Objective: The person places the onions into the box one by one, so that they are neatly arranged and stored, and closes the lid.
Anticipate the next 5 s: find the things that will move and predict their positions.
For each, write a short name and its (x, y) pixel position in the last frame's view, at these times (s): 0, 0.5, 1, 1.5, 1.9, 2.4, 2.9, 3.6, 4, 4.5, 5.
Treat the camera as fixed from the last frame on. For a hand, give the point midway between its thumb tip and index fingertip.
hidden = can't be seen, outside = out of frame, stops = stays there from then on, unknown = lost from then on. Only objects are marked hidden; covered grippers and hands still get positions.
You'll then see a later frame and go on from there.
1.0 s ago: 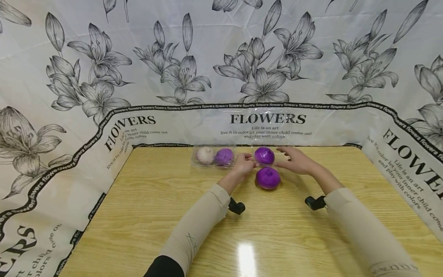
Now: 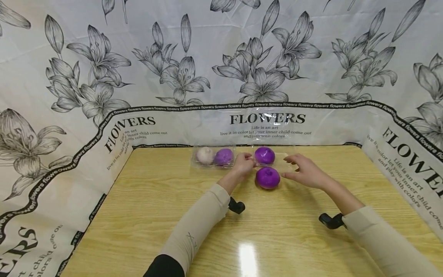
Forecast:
purple onion: (268, 178) (268, 178) (268, 178) (268, 179) (268, 179) (274, 178) (281, 173) (287, 161) (289, 157) (289, 151) (288, 151)
right hand: (289, 166) (284, 172) (277, 175) (274, 175) (273, 175) (281, 174) (288, 169) (292, 160) (295, 152) stops

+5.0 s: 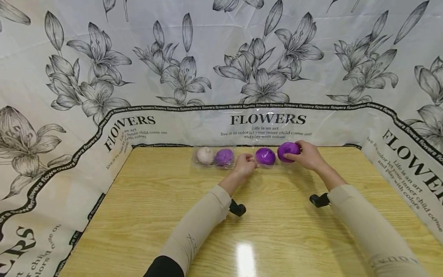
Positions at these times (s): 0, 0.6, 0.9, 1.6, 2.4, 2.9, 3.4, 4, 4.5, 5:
right hand: (294, 151) (291, 152) (291, 153) (298, 128) (301, 116) (305, 122) (310, 131) (308, 144) (307, 151) (306, 155)

